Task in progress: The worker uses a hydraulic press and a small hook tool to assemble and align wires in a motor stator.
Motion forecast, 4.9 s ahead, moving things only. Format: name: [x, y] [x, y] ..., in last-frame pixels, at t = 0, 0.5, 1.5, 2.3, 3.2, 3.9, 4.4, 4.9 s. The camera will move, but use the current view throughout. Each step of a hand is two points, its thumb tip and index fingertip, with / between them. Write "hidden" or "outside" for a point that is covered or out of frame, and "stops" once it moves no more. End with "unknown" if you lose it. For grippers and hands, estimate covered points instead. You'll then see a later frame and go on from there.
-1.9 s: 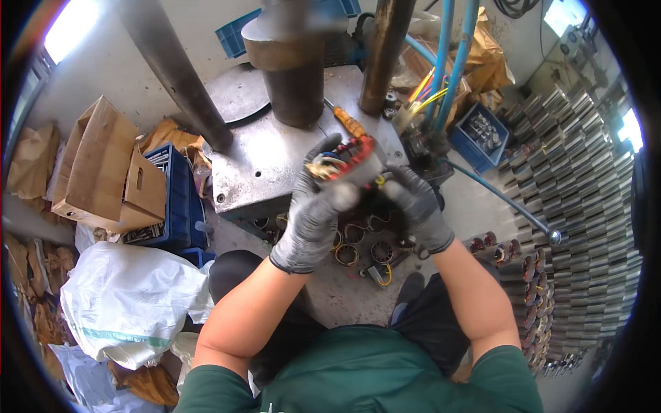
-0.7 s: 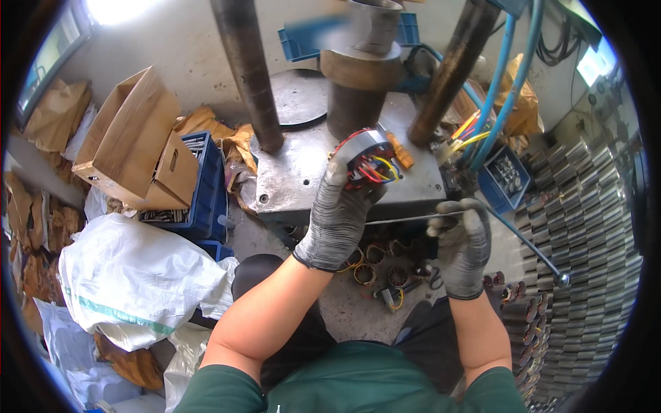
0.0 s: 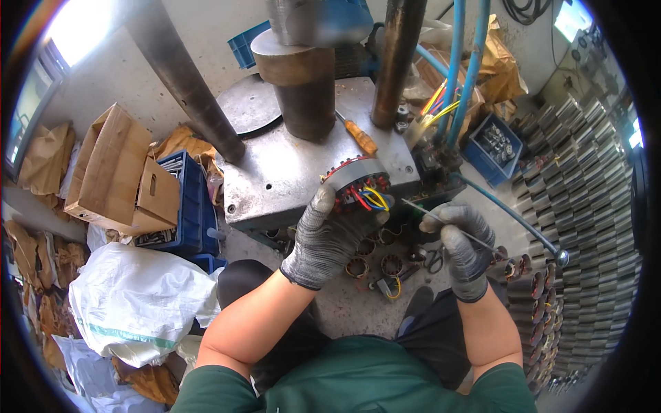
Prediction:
wound motor stator with colored wires: [356, 184] [374, 197] [368, 199] [356, 192] [342, 184] [351, 183] [370, 200] [367, 202]
thin metal hook tool: [449, 225] [435, 250] [426, 258] [433, 235] [423, 245] [444, 228] stops
left hand: [322, 184]/[364, 169] [341, 196]/[383, 184] [344, 199]/[378, 186] [315, 177]/[367, 188] [294, 177]/[365, 179] [351, 205]/[344, 161] [385, 234]/[344, 160] [381, 229]/[339, 161]
right hand: [443, 231]/[437, 218] [412, 237]/[409, 227] [403, 234]/[400, 225] [417, 231]/[416, 223] [411, 242]/[406, 231] [435, 229]/[433, 217] stops

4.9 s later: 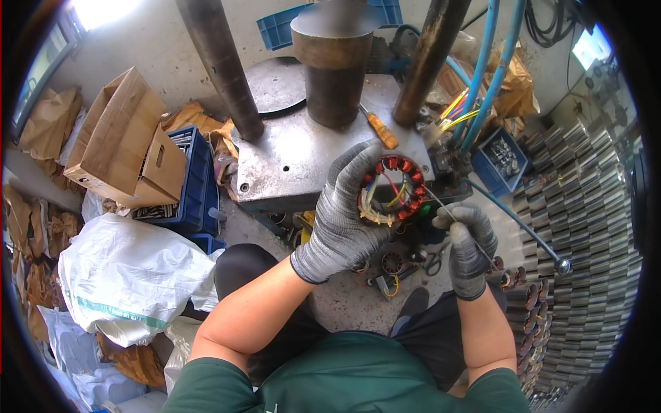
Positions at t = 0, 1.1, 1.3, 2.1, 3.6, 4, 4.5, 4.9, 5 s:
wound motor stator with colored wires: [391, 190] [407, 235] [409, 239] [408, 244] [400, 207] [374, 187] [387, 205] [393, 211] [394, 211]
thin metal hook tool: [461, 227] [473, 212] [474, 212] [472, 213] hidden [462, 223] [451, 228] stops
left hand: [399, 220]/[372, 147] [400, 270]/[414, 199] [407, 272]/[417, 204] [398, 282]/[420, 208] [404, 248]/[393, 164] [368, 218]/[368, 147] [380, 243]/[388, 169] [393, 248]/[400, 176] [394, 248]/[399, 176]
right hand: [454, 227]/[452, 215] [457, 214]/[450, 215] [456, 214]/[448, 217] [461, 219]/[450, 219] [432, 192]/[421, 186] [473, 221]/[454, 211] [439, 217]/[428, 220] [426, 233]/[427, 223] [424, 234]/[427, 223]

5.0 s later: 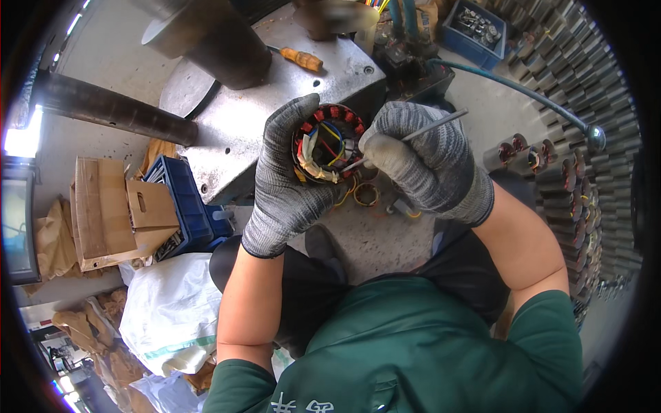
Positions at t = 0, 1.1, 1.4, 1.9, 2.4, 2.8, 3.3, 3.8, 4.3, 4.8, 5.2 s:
wound motor stator with colored wires: [329, 144] [329, 147] [328, 147] [330, 149] [335, 149] [332, 150] [336, 151] [332, 149] [320, 146] [260, 120] [228, 103]
thin metal hook tool: [405, 140] [385, 133] [409, 149] [404, 180] [407, 123] [401, 126] [409, 134] [406, 129] [407, 95] [357, 91] [330, 90]
left hand: [356, 184]/[311, 102] [340, 187]/[310, 107] [359, 199]/[307, 105] [350, 188]/[311, 107] [349, 195]/[314, 108] [350, 196]/[311, 109] [346, 192]/[320, 114] [347, 191]/[307, 109] [345, 182]/[275, 106] [315, 161]/[217, 95] [200, 122]/[228, 90]
right hand: [364, 160]/[365, 142] [377, 112]/[370, 138] [370, 158]/[371, 149] [356, 193]/[360, 176] [400, 101]/[383, 125] [389, 106]/[381, 131] [391, 126]/[385, 143] [395, 110]/[386, 133] [438, 67]/[413, 63] [340, 113]/[332, 103] [333, 89]/[321, 87]

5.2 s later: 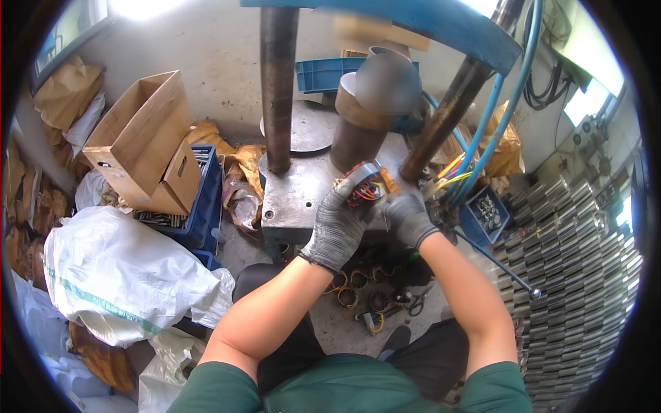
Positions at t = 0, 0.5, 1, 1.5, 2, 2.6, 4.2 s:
wound motor stator with colored wires: [360, 185] [344, 185] [363, 184] [381, 30] [372, 44] [375, 45] [380, 50]
thin metal hook tool: [403, 220] [381, 208] stops
blue press lever with ball knob: [496, 261] [496, 261] [488, 219] [494, 212] [495, 218] [494, 223] [492, 240]
left hand: [345, 181]/[356, 173] [311, 177]/[352, 180] [338, 178]/[353, 170] [389, 44]/[361, 16] [375, 53]/[351, 34] [375, 55]/[354, 34] [254, 284]/[249, 274]
right hand: [390, 214]/[382, 208] [524, 288]/[532, 275] [533, 206]/[542, 196] [528, 203]/[538, 195] [531, 207]/[539, 200] [531, 213]/[540, 208] [533, 249]/[534, 244]

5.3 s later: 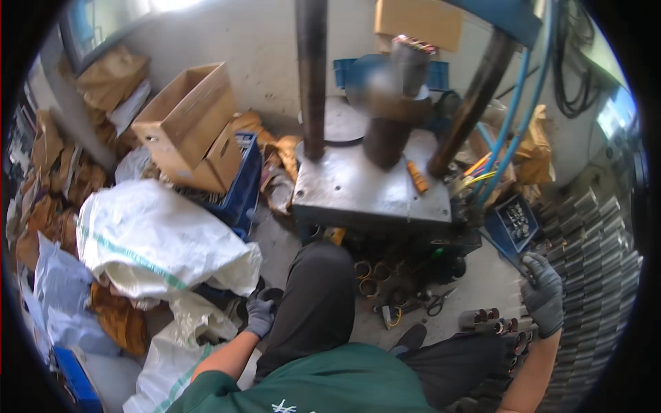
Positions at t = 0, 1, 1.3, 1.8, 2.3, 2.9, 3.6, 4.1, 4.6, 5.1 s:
blue press lever with ball knob: [506, 254] [524, 214] [524, 227] [523, 244] [500, 269] [498, 267] [498, 266] [528, 224] [496, 274] [497, 272]
shiny steel motor housing: [271, 297] [355, 37] [400, 13] [408, 17] [401, 23] [413, 27] [417, 29] [422, 29] [422, 29] [412, 35]
left hand: [274, 306]/[275, 302] [371, 56]/[362, 44] [420, 28]/[387, 9] [423, 34]/[397, 13] [415, 63]/[388, 39] [424, 65]/[397, 45] [434, 64]/[398, 36] [437, 66]/[404, 33] [438, 69]/[401, 31] [427, 60]/[398, 36]
right hand: [530, 282]/[529, 259] [548, 187]/[550, 178] [544, 209]/[547, 203] [539, 248]/[542, 238] [489, 319]/[493, 318] [497, 317]/[499, 316] [500, 314]/[503, 312] [568, 188]/[568, 184] [487, 331]/[492, 325] [491, 321]/[497, 317]

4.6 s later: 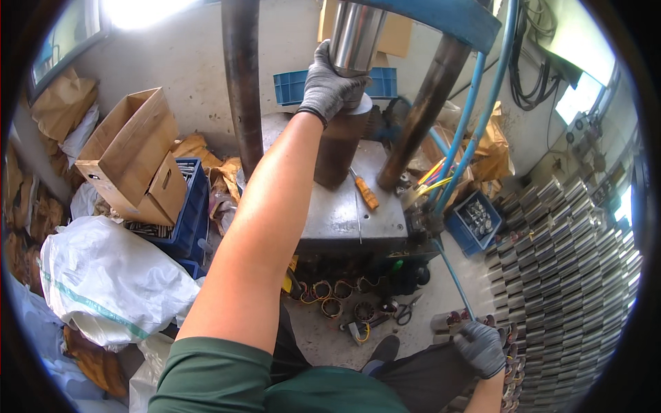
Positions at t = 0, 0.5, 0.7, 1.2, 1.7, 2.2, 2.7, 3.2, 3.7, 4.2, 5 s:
blue press lever with ball knob: [456, 282] [457, 280] [456, 278] [458, 278] [460, 276] [461, 271] [462, 272] [462, 272] [462, 271] [474, 262] [475, 242]
shiny steel motor housing: [356, 39] [344, 47] [342, 50] [339, 58] [338, 67] [339, 72] [339, 73] [339, 74] [340, 76] [340, 76] [336, 162]
left hand: [374, 81]/[334, 43] [361, 73]/[330, 50] [355, 71]/[329, 53] [355, 72]/[329, 56] [354, 75]/[328, 59] [356, 78]/[328, 65] [356, 79]/[327, 67] [356, 80]/[327, 69] [357, 81]/[330, 69] [359, 76]/[330, 58] [346, 169]/[325, 141]
right hand: [457, 338]/[461, 332] [459, 329]/[465, 324] [460, 327]/[466, 322] [463, 325]/[469, 327] [469, 324]/[470, 318] [477, 318]/[473, 311] [479, 317]/[475, 309] [480, 318]/[474, 310] [480, 318]/[474, 309] [501, 273]/[500, 265] [506, 221]/[514, 210]

